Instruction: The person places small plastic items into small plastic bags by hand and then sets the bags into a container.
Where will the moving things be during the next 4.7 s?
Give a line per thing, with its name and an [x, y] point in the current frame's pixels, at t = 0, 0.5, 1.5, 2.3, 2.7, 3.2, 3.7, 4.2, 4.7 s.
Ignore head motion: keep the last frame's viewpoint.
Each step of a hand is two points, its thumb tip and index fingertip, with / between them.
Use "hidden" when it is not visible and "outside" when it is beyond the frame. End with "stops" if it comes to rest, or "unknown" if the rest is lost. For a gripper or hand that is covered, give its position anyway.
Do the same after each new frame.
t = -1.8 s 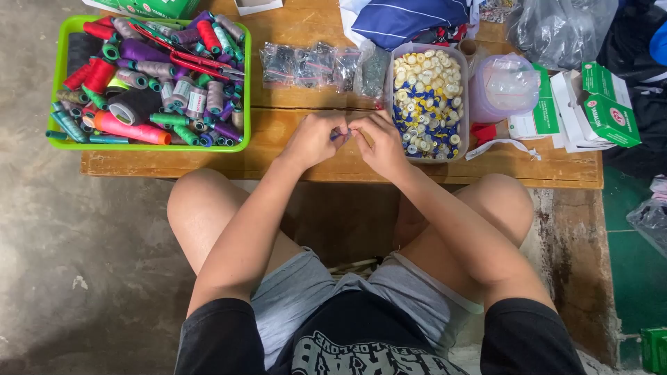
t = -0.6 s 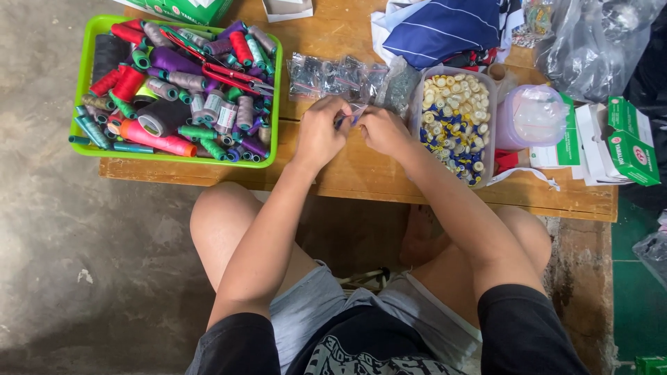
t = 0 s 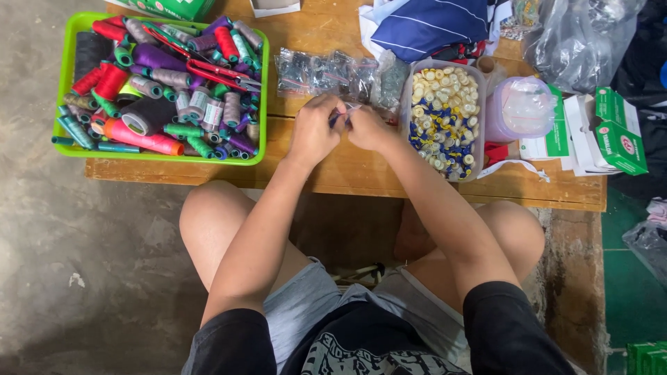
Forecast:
small clear zip bag of blue buttons: [342, 116] [343, 114] [367, 136] [374, 142] stops
blue button: hidden hidden hidden [443, 112] [441, 109] [414, 126] [382, 147] hidden hidden
left hand: [344, 116]/[344, 115] [345, 114]/[342, 113] [374, 136]/[377, 134] [384, 141]/[381, 141] [385, 145]/[382, 144] [379, 151]/[377, 145] [382, 155]/[381, 130] [382, 160]/[382, 125] [382, 152]/[379, 139]
right hand: [346, 128]/[344, 128] [399, 104]/[392, 104] [472, 123]/[469, 118] [436, 112]/[444, 106] [436, 112]/[438, 110] [430, 121]/[431, 113] [387, 148]/[378, 143] [381, 149]/[376, 138] [451, 103]/[447, 97]

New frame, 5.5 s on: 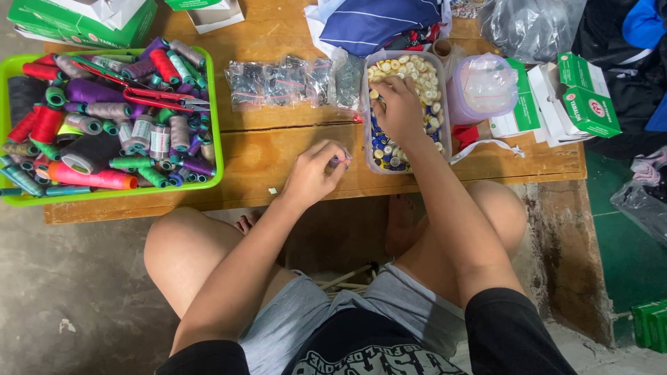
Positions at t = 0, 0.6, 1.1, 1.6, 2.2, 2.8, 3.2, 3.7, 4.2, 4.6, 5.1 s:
bunch of blue buttons: hidden hidden hidden hidden hidden hidden hidden hidden [395, 85] [412, 91] [394, 116]
right hand: [374, 102]/[371, 87] [403, 104]/[403, 98] [377, 98]/[376, 87] [374, 98]/[379, 96] [384, 85]/[389, 79] [375, 101]/[374, 95] [375, 105]/[377, 95] [374, 101]/[378, 98] [398, 85]/[397, 83] [413, 99]/[405, 90] [388, 98]/[387, 105]

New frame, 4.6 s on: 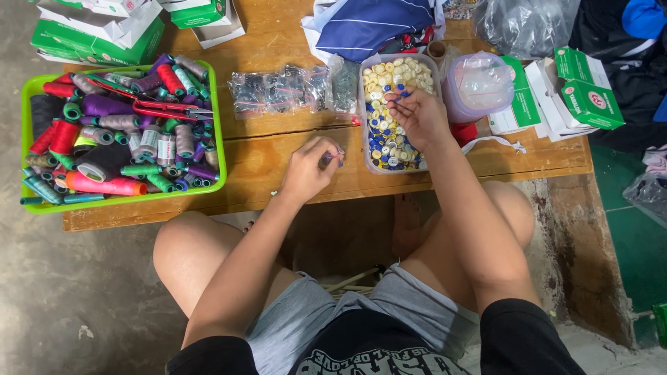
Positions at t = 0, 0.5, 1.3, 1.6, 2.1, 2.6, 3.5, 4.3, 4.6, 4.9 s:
bunch of blue buttons: [402, 91] [386, 116] [353, 144] [354, 142] [350, 136] [343, 137] [345, 139] [348, 137] [349, 137] [341, 143]
left hand: [339, 158]/[335, 157] [338, 159]/[334, 157] [341, 164]/[336, 132] [341, 164]/[336, 131] [342, 163]/[330, 119] [340, 164]/[324, 118] [341, 164]/[328, 118] [343, 163]/[336, 123] [343, 162]/[336, 131] [342, 163]/[335, 134]
right hand: [404, 98]/[396, 90] [379, 98]/[378, 106] [330, 149]/[328, 146] [346, 134]/[335, 134] [348, 136]/[335, 124] [339, 137]/[323, 127] [338, 143]/[332, 140] [341, 131]/[336, 135] [349, 137]/[338, 131] [345, 142]/[337, 134]

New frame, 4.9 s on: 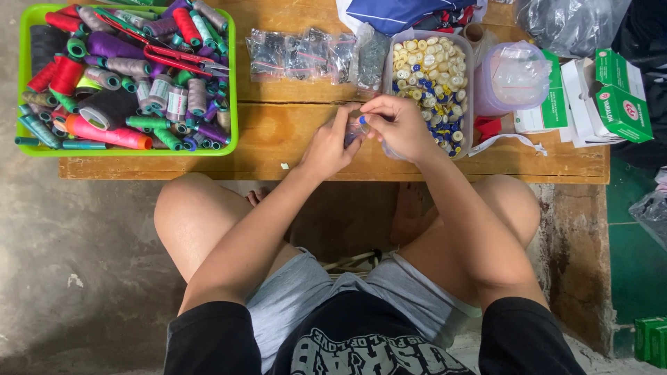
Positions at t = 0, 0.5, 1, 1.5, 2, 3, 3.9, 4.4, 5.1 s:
small clear zip bag of blue buttons: [354, 127] [354, 131] [353, 127] [352, 126] [352, 127] [354, 130] [346, 127] [341, 117] [349, 122]
bunch of blue buttons: [364, 120] [375, 116] [373, 110] [361, 120] hidden hidden hidden hidden hidden
left hand: [361, 141]/[359, 109] [363, 139]/[360, 106] [361, 136]/[353, 116] [356, 132]/[353, 128] [357, 131]/[351, 127] [356, 135]/[354, 110] [352, 125]/[350, 122] [345, 117]/[352, 112] [356, 128]/[352, 125]
right hand: [368, 119]/[361, 110] [379, 113]/[362, 102] [376, 110]/[360, 98] [365, 119]/[352, 98] [377, 104]/[365, 87] [362, 107]/[346, 91] [385, 103]/[377, 90] [431, 108]/[427, 108] [399, 81]/[398, 93]

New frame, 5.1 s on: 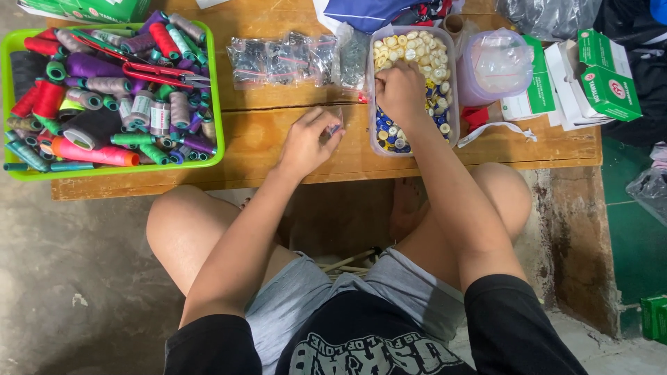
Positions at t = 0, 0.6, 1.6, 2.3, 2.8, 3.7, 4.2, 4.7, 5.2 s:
small clear zip bag of blue buttons: [333, 124] [333, 125] [342, 128] [341, 127] [341, 134] [350, 124] [338, 118] [339, 126] [335, 128]
blue button: hidden hidden [407, 80] [345, 119] hidden hidden hidden hidden hidden
left hand: [341, 130]/[337, 127] [340, 131]/[337, 130] [343, 137]/[345, 127] [344, 134]/[340, 132] [347, 140]/[341, 129] [349, 122]/[350, 119] [351, 131]/[343, 110] [355, 133]/[340, 114] [349, 132]/[334, 122]
right hand: [383, 80]/[382, 91] [383, 86]/[385, 87] [399, 92]/[404, 80] [353, 115]/[341, 112] [356, 129]/[354, 125] [362, 98]/[360, 107] [354, 101]/[351, 115] [360, 100]/[350, 113] [406, 79]/[420, 95]

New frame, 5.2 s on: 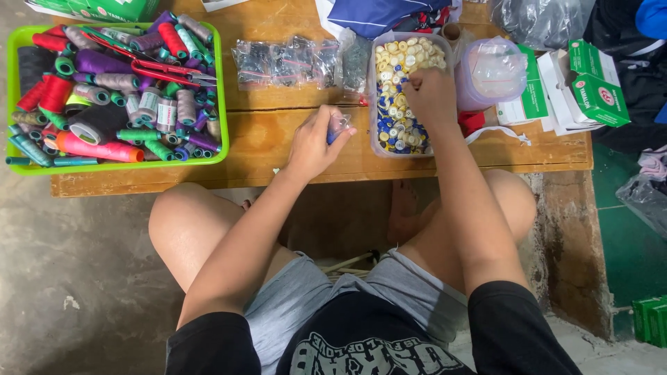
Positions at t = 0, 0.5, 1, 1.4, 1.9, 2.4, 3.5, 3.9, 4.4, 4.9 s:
right hand: [405, 83]/[419, 98] [401, 84]/[407, 76] [402, 77]/[401, 77] [391, 84]/[394, 87] [393, 84]/[391, 88] [387, 75]/[389, 72] [346, 115]/[343, 110] [386, 78]/[376, 81] [395, 71]/[398, 63] [403, 69]/[402, 71]

